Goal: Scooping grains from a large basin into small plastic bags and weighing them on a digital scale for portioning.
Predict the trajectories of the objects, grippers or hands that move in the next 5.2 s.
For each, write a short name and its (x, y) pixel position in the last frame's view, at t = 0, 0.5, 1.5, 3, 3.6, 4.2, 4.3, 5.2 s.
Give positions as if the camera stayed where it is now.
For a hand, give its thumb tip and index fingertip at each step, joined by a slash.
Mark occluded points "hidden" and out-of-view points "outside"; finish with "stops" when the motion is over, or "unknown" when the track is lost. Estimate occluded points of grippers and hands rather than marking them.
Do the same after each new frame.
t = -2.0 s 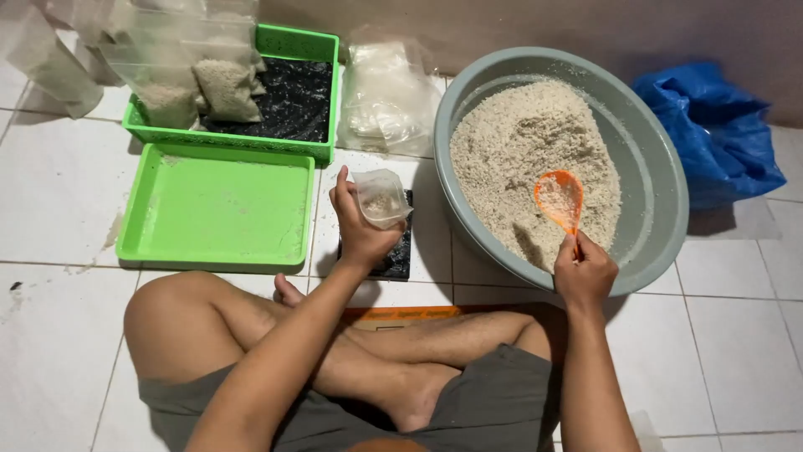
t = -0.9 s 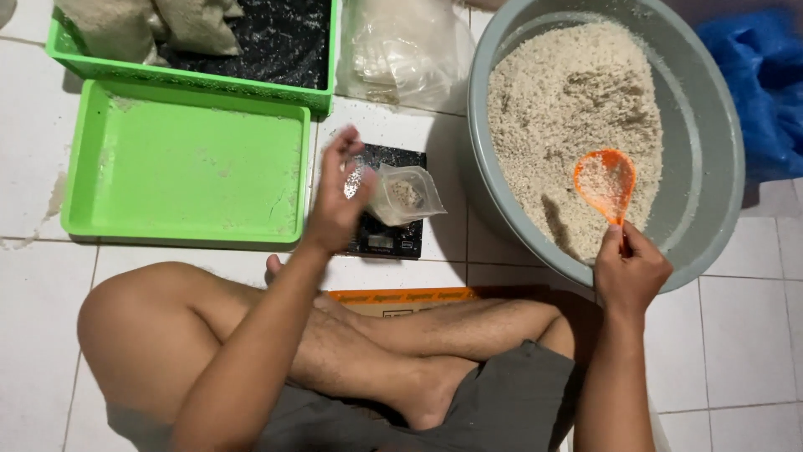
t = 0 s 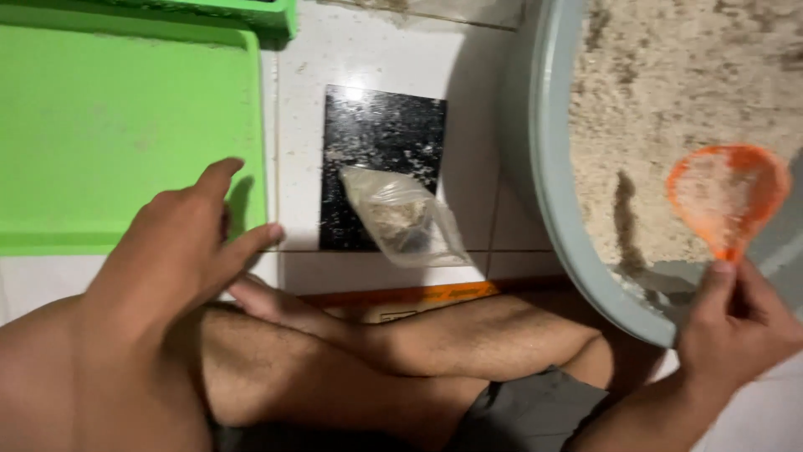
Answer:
orange plastic scoop: (728, 210) (715, 199) (686, 233) (643, 247) (665, 230) (683, 218) (695, 225) (605, 247)
left hand: (274, 236)/(237, 167) (287, 218)/(257, 147) (379, 312)/(325, 161) (404, 308)/(374, 191) (360, 331)/(338, 186) (365, 333)/(351, 200) (367, 337)/(350, 207) (396, 339)/(384, 239)
right hand: (727, 269)/(741, 248) (752, 261)/(746, 258) (721, 317)/(706, 297) (682, 344)/(675, 320) (715, 271)/(699, 262) (717, 266)/(717, 254) (730, 277)/(728, 263) (655, 335)/(661, 309)

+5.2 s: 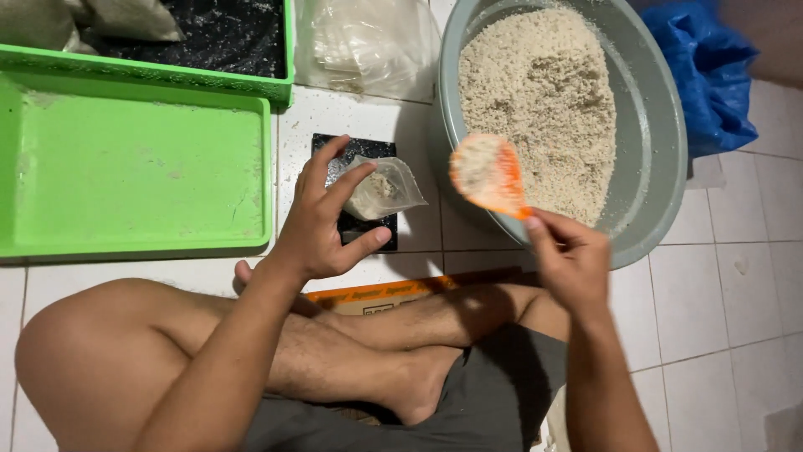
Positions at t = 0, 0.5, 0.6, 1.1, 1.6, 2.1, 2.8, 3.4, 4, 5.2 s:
orange plastic scoop: (496, 182) (424, 178) (418, 180) (439, 182) (564, 166) (573, 198) (551, 189) (550, 175) (568, 185) (448, 187)
left hand: (389, 235)/(377, 168) (398, 238)/(379, 176) (398, 238)/(381, 176) (399, 237)/(385, 177) (394, 239)/(390, 168) (379, 195)/(373, 146) (368, 170)/(365, 136) (371, 192)/(365, 143) (375, 202)/(366, 153) (389, 212)/(367, 153)
right hand: (533, 224)/(533, 211) (458, 212)/(456, 200) (456, 214)/(452, 202) (476, 220)/(476, 207) (585, 217)/(595, 200) (599, 229)/(605, 223) (581, 206)/(587, 206) (580, 203)/(577, 196) (600, 223)/(598, 218) (483, 226)/(484, 214)

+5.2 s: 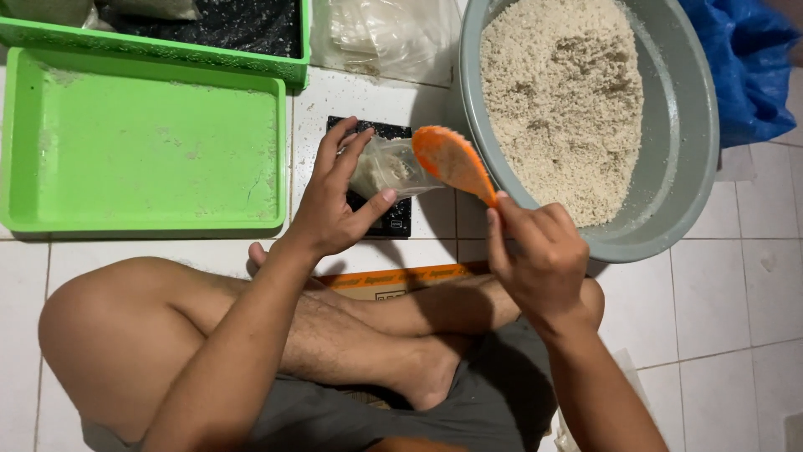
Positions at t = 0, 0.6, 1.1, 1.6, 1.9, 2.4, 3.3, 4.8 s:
orange plastic scoop: (460, 168) (615, 183) (583, 184) (560, 178) (580, 183) (494, 169) (477, 163) (572, 142)
left hand: (396, 194)/(375, 132) (397, 190)/(380, 131) (384, 175)/(376, 123) (378, 173)/(373, 115) (381, 173)/(375, 118) (392, 195)/(388, 132) (399, 192)/(394, 130) (280, 123)/(281, 116)
right hand: (496, 211)/(498, 198) (645, 220)/(655, 210) (613, 202)/(618, 199) (591, 199)/(588, 198) (616, 207)/(614, 206) (533, 210)/(536, 194) (510, 206)/(514, 195) (598, 162)/(602, 157)

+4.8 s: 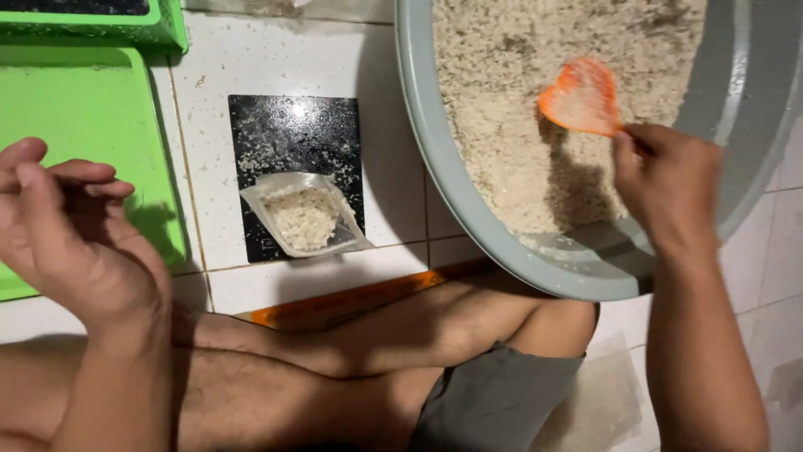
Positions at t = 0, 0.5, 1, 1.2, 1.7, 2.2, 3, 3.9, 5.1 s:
orange plastic scoop: (590, 104) (633, 109) (435, 185) (368, 203) (350, 219) (399, 210) (334, 241) (667, 180) (642, 105)
left hand: (25, 172)/(36, 149) (110, 179)/(57, 132) (154, 224)/(192, 160) (161, 226)/(195, 164) (178, 183)/(179, 150) (183, 178)/(179, 146) (190, 181)/(184, 149) (88, 147)/(86, 120) (106, 139)/(92, 131)
right hand: (624, 141)/(633, 130) (672, 168)/(674, 158) (489, 260)/(497, 238) (427, 271)/(430, 251) (407, 282)/(413, 266) (449, 279)/(456, 262) (409, 302)/(399, 296) (680, 253)/(687, 240) (679, 162)/(689, 144)

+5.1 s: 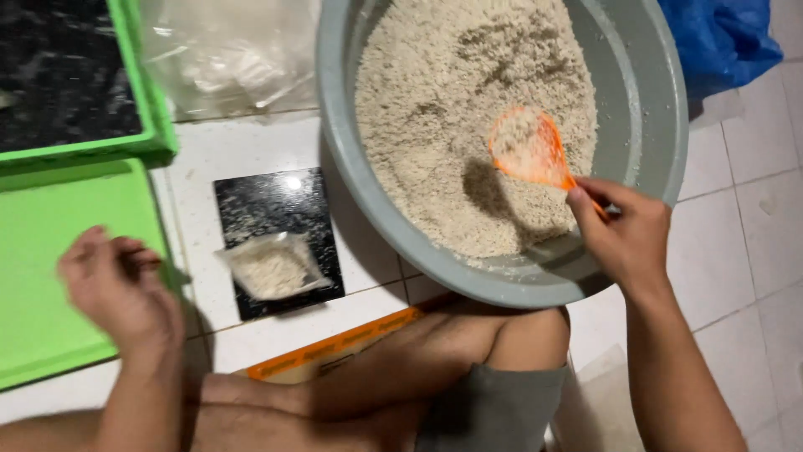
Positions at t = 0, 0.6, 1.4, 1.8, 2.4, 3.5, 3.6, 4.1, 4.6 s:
orange plastic scoop: (538, 156) (369, 219) (360, 219) (364, 213) (367, 213) (473, 169) (533, 161) (574, 176) (385, 220)
left hand: (106, 238)/(95, 234) (155, 221)/(141, 212) (157, 216)/(141, 208) (158, 214)/(139, 207) (157, 215)/(138, 208) (168, 227)/(148, 207) (175, 229)/(154, 206) (183, 231)/(167, 211) (180, 223)/(163, 208)
right hand: (577, 195)/(582, 180) (404, 291)/(400, 276) (386, 294)/(385, 281) (394, 289)/(393, 274) (398, 291)/(396, 275) (506, 254)/(508, 233) (559, 244)/(564, 226) (595, 248)/(604, 233) (413, 299)/(414, 285)

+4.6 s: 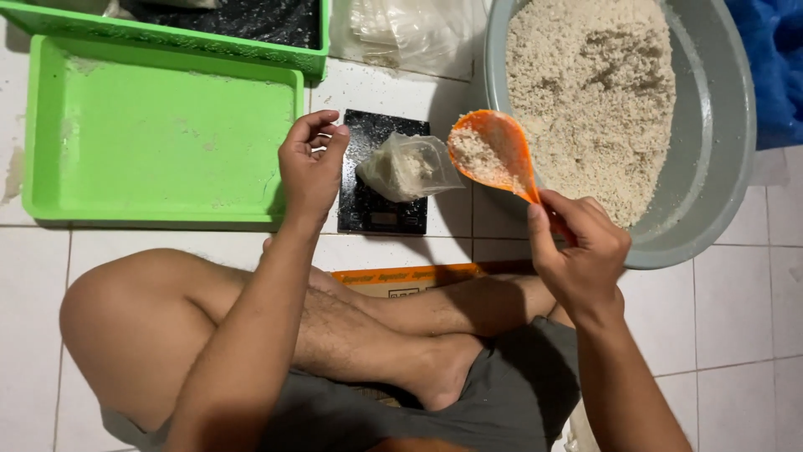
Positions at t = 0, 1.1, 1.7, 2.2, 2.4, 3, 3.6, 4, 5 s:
orange plastic scoop: (501, 159) (504, 152) (573, 139) (587, 188) stops
small clear plastic bag of grains: (406, 167) (406, 167) (406, 167) (406, 167) (415, 181) (419, 176) (418, 180) (416, 180) (401, 190)
left hand: (346, 129)/(336, 115) (339, 127)/(330, 114) (344, 130)/(336, 115) (387, 154)/(392, 128) (397, 162)/(395, 150) (388, 161)/(389, 160) (384, 168)/(389, 168) (384, 172)/(389, 171) (344, 179)/(333, 142)
right hand: (536, 205)/(540, 192) (533, 197)/(537, 185) (599, 193)/(607, 180) (616, 192)/(625, 175) (448, 225)/(461, 195) (461, 183)/(461, 184) (465, 182)/(464, 181) (466, 186)/(465, 183) (456, 199)/(467, 173)

